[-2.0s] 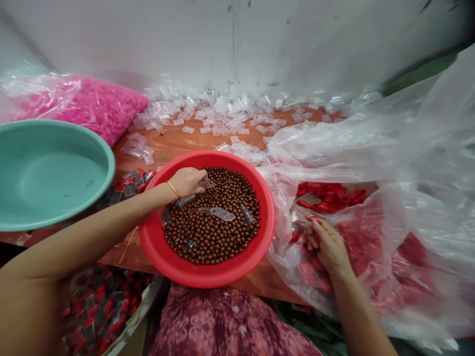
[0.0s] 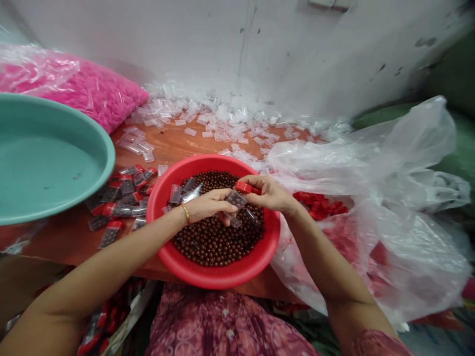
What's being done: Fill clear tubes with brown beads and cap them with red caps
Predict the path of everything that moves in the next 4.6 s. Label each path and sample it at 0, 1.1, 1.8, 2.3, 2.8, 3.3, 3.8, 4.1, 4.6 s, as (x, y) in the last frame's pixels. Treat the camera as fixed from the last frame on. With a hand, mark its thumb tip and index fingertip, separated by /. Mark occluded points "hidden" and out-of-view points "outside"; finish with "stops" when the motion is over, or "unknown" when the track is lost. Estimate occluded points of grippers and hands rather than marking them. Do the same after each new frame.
clear plastic tube: (236, 200) (231, 198) (231, 211) (230, 204) hidden hidden hidden hidden hidden
red cap: (243, 187) (238, 189) (239, 209) (239, 202) hidden hidden hidden hidden hidden
clear plastic tube: (189, 185) (189, 185) (189, 185) (189, 185) (189, 185) hidden hidden hidden (230, 184)
left hand: (241, 211)/(238, 207) (241, 207)/(235, 205) (237, 220)/(230, 219) (237, 209)/(231, 206) (147, 171)/(140, 157) (199, 186)/(187, 184) (212, 190)/(212, 191) (223, 190)/(227, 191) (237, 193)/(233, 182)
right hand: (240, 199)/(236, 191) (242, 196)/(229, 184) (239, 175)/(221, 172) (267, 168)/(242, 157) (304, 218)/(302, 217) (300, 234)/(293, 229) (297, 229)/(293, 226) (301, 225)/(301, 223) (305, 223)/(309, 215)

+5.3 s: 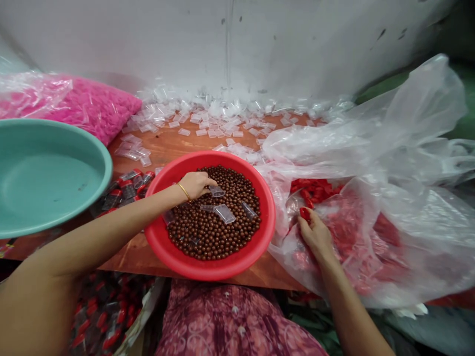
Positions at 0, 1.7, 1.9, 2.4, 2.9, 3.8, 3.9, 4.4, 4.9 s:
clear plastic tube: (215, 191) (220, 182) (222, 185) (226, 188) (226, 186) (223, 187) stops
red cap: (305, 214) hidden (262, 177) (235, 181) (238, 173) (231, 182) stops
left hand: (210, 191)/(218, 186) (229, 191)/(228, 182) (230, 194)/(228, 186) (232, 196)/(230, 192) (232, 192)/(226, 193) (225, 195)/(222, 193) (225, 195)/(223, 192) (223, 193)/(222, 189) (219, 195)/(218, 193)

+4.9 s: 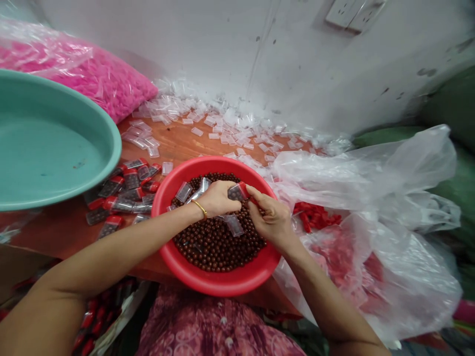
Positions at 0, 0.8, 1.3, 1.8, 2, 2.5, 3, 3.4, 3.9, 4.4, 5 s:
clear plastic tube: (235, 193) (241, 212) (232, 211) (196, 186) (183, 177) (151, 154) stops
red cap: (244, 189) (251, 211) (238, 212) (205, 187) (192, 178) (160, 155) stops
clear plastic tube: (205, 184) (205, 184) (205, 184) (205, 184) (205, 184) (217, 183) (227, 188) (238, 193) (244, 200) (237, 201) (239, 215)
red cap: hidden hidden hidden hidden (303, 216) (294, 222) (295, 221) (308, 224) (282, 198) (247, 195) (251, 214)
left hand: (237, 204)/(235, 202) (241, 223)/(237, 220) (241, 217)/(237, 212) unknown
right hand: (251, 202)/(242, 185) (264, 177)/(236, 165) (271, 177)/(241, 160) (304, 219)/(307, 221) (304, 221)/(307, 221) (294, 225)/(293, 226) (296, 223)/(292, 225) (309, 226)/(302, 225) (292, 203)/(273, 197) (252, 201)/(240, 186) (265, 172)/(233, 177)

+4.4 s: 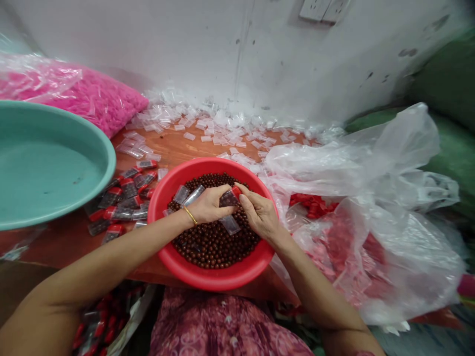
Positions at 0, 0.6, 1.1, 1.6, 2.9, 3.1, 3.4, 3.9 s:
clear plastic tube: (228, 199) (232, 212) hidden hidden hidden hidden hidden hidden
red cap: (237, 192) (242, 210) hidden hidden hidden hidden hidden hidden
clear plastic tube: (214, 213) (214, 213) (214, 213) (214, 213) hidden hidden (232, 195) (235, 199)
red cap: hidden hidden hidden hidden (292, 218) (292, 218) (294, 217) (298, 201)
left hand: (237, 208)/(233, 203) (235, 222)/(232, 218) unknown
right hand: (241, 198)/(230, 184) (250, 169)/(223, 176) (275, 172)/(250, 170) (306, 207)/(304, 201) (291, 222)/(290, 218) (290, 221)/(290, 218) (292, 221)/(292, 217) (295, 210)/(294, 201)

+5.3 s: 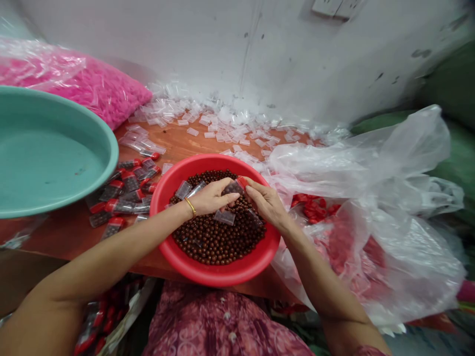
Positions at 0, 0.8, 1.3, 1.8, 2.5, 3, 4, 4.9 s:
clear plastic tube: (233, 189) (237, 202) (229, 207) hidden hidden hidden hidden hidden
red cap: (242, 183) (247, 199) (238, 205) hidden hidden hidden hidden hidden
clear plastic tube: (225, 218) (225, 218) (225, 218) (225, 218) (222, 203) (220, 194) (235, 190) (237, 189)
red cap: hidden hidden hidden hidden (295, 226) (296, 217) (297, 220) (264, 185)
left hand: (241, 197)/(236, 195) (246, 214)/(235, 211) (239, 214)/(236, 206) unknown
right hand: (245, 187)/(234, 179) (259, 162)/(232, 167) (240, 169)/(222, 162) (309, 209)/(309, 206) (293, 226)/(289, 223) (296, 226)/(295, 220) (297, 226)/(296, 221) (267, 191)/(261, 186)

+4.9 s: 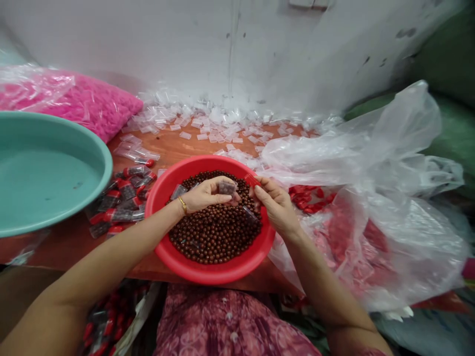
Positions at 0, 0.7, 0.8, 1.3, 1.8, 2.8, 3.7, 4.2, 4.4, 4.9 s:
clear plastic tube: (226, 188) (232, 192) (232, 192) (229, 191) (231, 195) (233, 201) (217, 201) hidden hidden hidden
red cap: (252, 181) (236, 181) (237, 183) (229, 183) (235, 191) (232, 197) (231, 201) (128, 179) hidden hidden
clear plastic tube: (190, 194) (190, 194) (190, 194) (190, 194) (190, 194) (190, 194) (190, 194) (190, 194) (190, 194) (200, 191)
left hand: (234, 198)/(234, 188) (242, 201)/(234, 200) (243, 200)/(235, 198) (245, 200)/(231, 197) (236, 207)/(234, 202) (237, 215)/(228, 213) (234, 206)/(225, 207) (142, 180)/(130, 186) (156, 171)/(150, 162) (205, 200)/(195, 197)
right hand: (255, 186)/(250, 182) (250, 190)/(236, 178) (248, 191)/(234, 178) (242, 198)/(228, 180) (244, 199)/(232, 180) (236, 191)/(230, 179) (257, 166)/(233, 163) (299, 203)/(308, 204) (296, 208)/(305, 207) (294, 209)/(301, 205)

